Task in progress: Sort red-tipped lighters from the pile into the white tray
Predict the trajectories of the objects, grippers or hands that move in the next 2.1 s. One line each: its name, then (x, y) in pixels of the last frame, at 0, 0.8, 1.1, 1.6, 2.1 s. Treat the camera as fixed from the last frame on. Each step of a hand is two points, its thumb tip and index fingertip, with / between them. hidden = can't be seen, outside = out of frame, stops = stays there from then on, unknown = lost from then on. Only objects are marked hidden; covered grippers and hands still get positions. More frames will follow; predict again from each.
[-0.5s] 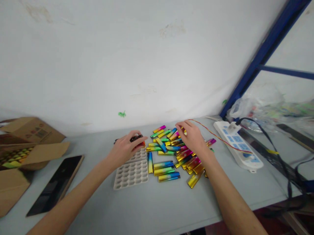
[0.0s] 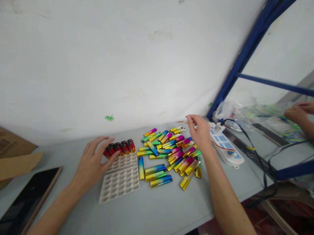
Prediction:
left hand: (117, 151)/(115, 138) (117, 156)/(114, 151) (117, 155)/(113, 152) (108, 154)/(106, 141) (105, 161)/(105, 151)
right hand: (188, 118)/(185, 119) (182, 122)/(188, 137) (183, 129)/(177, 123) (183, 133)/(178, 131) (183, 137)/(179, 130)

